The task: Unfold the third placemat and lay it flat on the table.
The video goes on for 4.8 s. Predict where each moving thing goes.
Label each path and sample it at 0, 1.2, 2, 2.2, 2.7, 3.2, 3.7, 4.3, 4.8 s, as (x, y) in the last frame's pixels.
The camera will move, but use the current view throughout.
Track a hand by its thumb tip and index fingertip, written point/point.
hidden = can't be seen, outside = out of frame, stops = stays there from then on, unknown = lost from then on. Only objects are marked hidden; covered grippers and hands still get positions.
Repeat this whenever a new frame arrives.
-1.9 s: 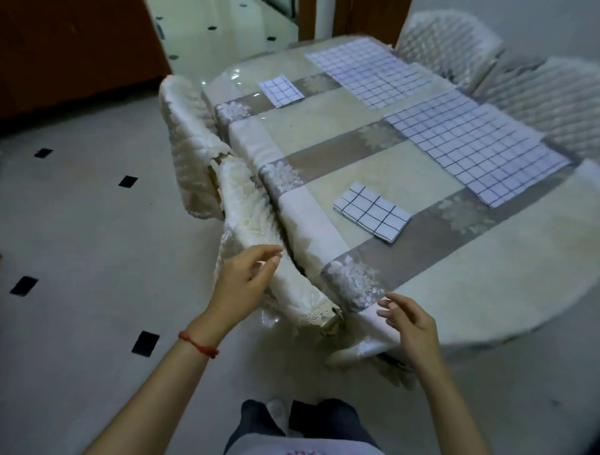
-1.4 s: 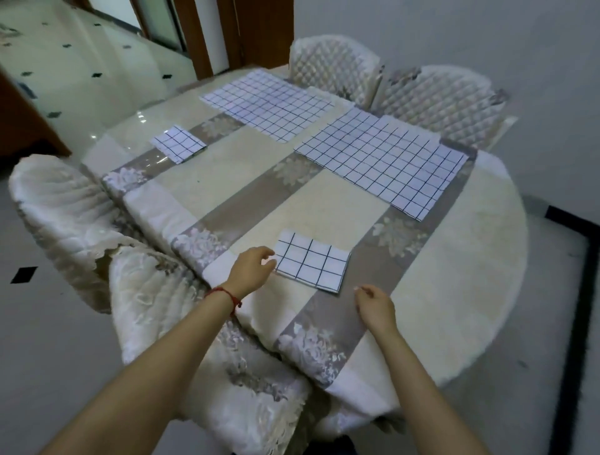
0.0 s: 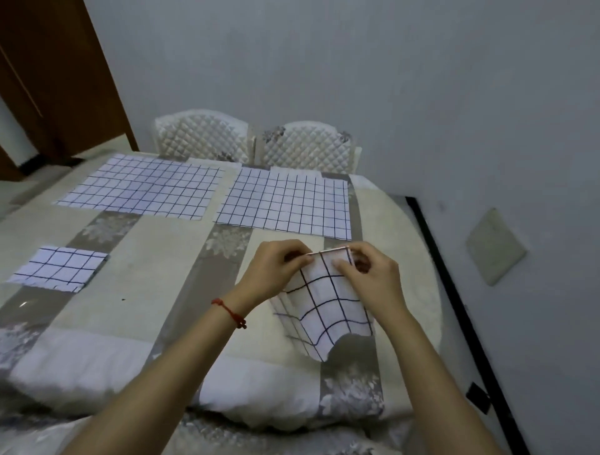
white grid-patterned placemat: (323, 302) (369, 267) (372, 269) (354, 258) (394, 274) (386, 304) (363, 279) (325, 198) (315, 227)
left hand: (310, 255)/(310, 259) (312, 198)/(318, 205) (360, 172)/(363, 182) (321, 144)/(325, 154) (362, 196)/(354, 204) (372, 204)/(376, 212) (305, 196)/(307, 204) (235, 138)/(238, 140) (204, 211)/(207, 205)
right hand: (333, 258)/(337, 247) (425, 206)/(435, 207) (397, 235)/(417, 245) (417, 242)/(418, 247) (393, 198)/(408, 219) (372, 221)/(406, 233) (397, 207)/(405, 221) (429, 151)/(431, 151) (420, 248)/(421, 244)

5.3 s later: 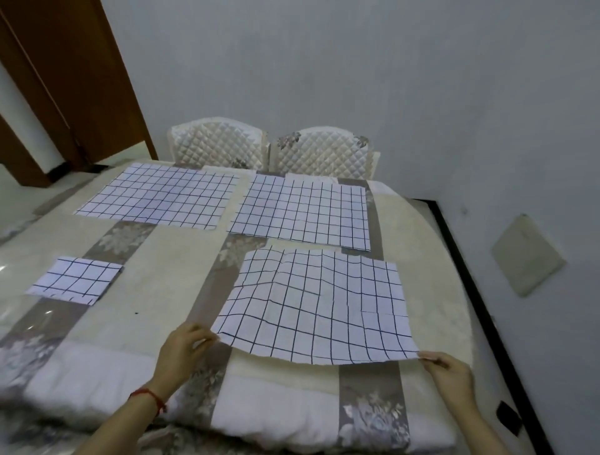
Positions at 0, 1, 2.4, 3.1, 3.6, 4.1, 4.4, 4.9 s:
white grid-patterned placemat: (317, 305) (312, 315) (294, 314) (294, 313) (294, 312) (287, 311) stops
left hand: (216, 342)/(216, 342) (222, 325)/(212, 331) (195, 333)/(188, 339) (231, 251)/(225, 254) (225, 267)/(220, 263) (232, 272)/(224, 260) (274, 308)/(265, 291) (275, 309)/(266, 288)
right hand: (419, 363)/(418, 354) (400, 358)/(400, 369) (316, 314)/(326, 299) (308, 317)/(315, 305) (306, 315)/(314, 304) (299, 314)/(307, 302) (298, 316)/(305, 301) (280, 300)/(285, 285)

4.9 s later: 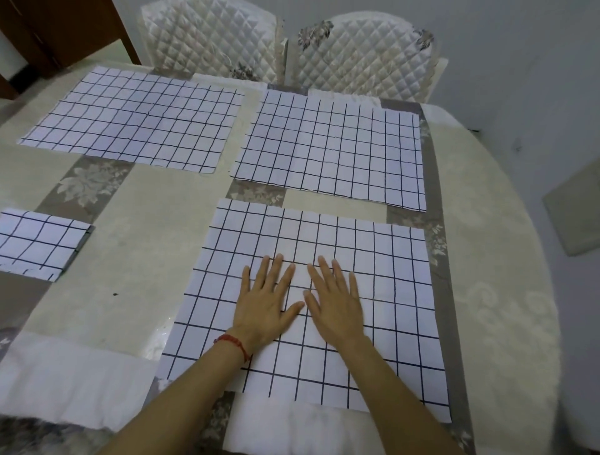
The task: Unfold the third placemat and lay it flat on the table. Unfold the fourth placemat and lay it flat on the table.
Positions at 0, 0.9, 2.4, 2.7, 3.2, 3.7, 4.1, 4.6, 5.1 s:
white grid-patterned placemat: (39, 244) (39, 244) (39, 244) (39, 244) (39, 244) (30, 252) outside outside outside
left hand: (300, 295)/(287, 262) (302, 298)/(286, 261) (275, 337)/(272, 301) (189, 311)/(177, 277) (33, 254)/(42, 236) (46, 223)/(59, 225) outside outside outside
right hand: (308, 286)/(313, 260) (315, 315)/(325, 285) (359, 327)/(374, 295) (359, 322)/(376, 296) (55, 287)/(116, 270) (37, 306)/(100, 289) (38, 289)/(73, 255) outside outside

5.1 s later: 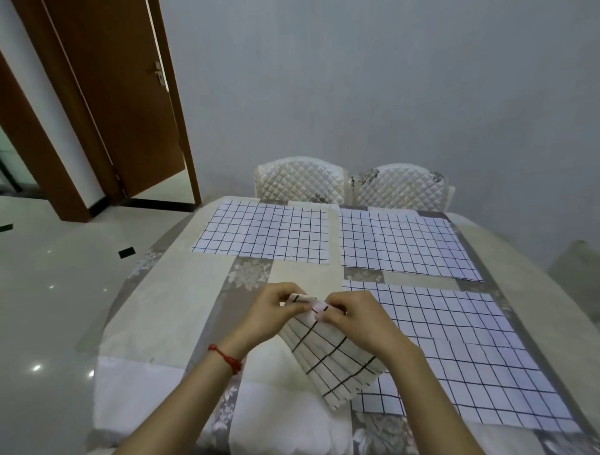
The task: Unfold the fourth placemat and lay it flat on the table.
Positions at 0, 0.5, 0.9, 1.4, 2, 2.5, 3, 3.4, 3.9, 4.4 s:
white grid-patterned placemat: (330, 355) (311, 322) (330, 359) (310, 325) (320, 314) (322, 325) (335, 347) (340, 347) (301, 317) (270, 249)
left hand: (315, 304)/(313, 304) (286, 269)/(278, 260) (325, 290)/(326, 308) (250, 291)/(255, 290) (309, 250)/(310, 258) (267, 239)/(253, 228) (327, 270)/(328, 280) (317, 275)/(322, 286) (211, 252)/(214, 257) (171, 177)/(175, 180)
right hand: (315, 309)/(332, 324) (351, 303)/(350, 311) (321, 304)/(323, 307) (354, 273)/(356, 277) (353, 299)/(360, 307) (367, 273)/(368, 288) (323, 279)/(329, 291) (316, 290)/(336, 296) (376, 256)/(391, 269) (370, 198)/(373, 208)

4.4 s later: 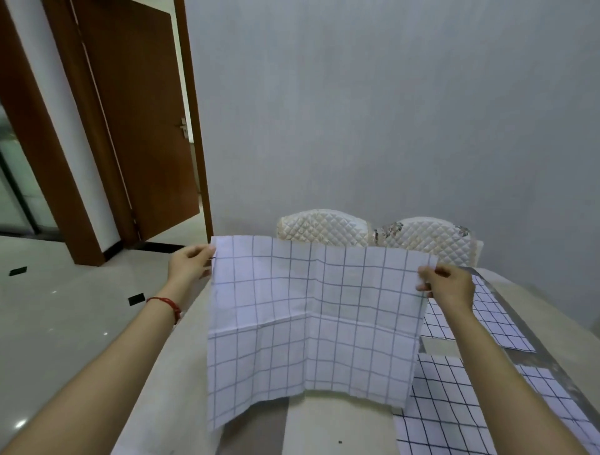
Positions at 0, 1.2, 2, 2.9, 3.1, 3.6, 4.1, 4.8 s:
white grid-patterned placemat: (314, 322) (284, 388) (277, 399) (277, 408) (277, 410) (270, 407) stops
left hand: (214, 244)/(219, 248) (165, 423)/(172, 426) (161, 440)/(155, 447) (159, 447)/(156, 450) (157, 447)/(154, 452) (197, 428)/(195, 416) (257, 390)/(255, 371) (250, 369)/(246, 351)
right hand: (421, 268)/(424, 279) outside/(383, 440) outside outside outside (357, 440)/(366, 437) (302, 401)/(311, 384) (325, 381)/(337, 366)

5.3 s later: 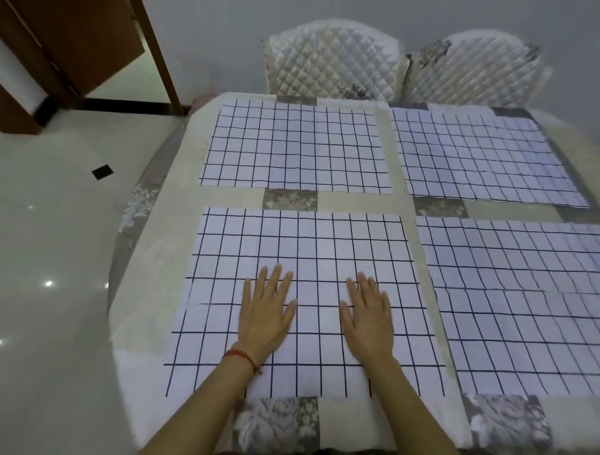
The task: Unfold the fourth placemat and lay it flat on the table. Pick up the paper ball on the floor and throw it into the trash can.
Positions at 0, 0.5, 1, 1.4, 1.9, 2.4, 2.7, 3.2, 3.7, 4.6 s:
left hand: (293, 296)/(284, 276) (310, 303)/(307, 273) outside outside outside outside outside outside outside outside
right hand: (345, 300)/(349, 276) (410, 321)/(414, 297) outside unknown

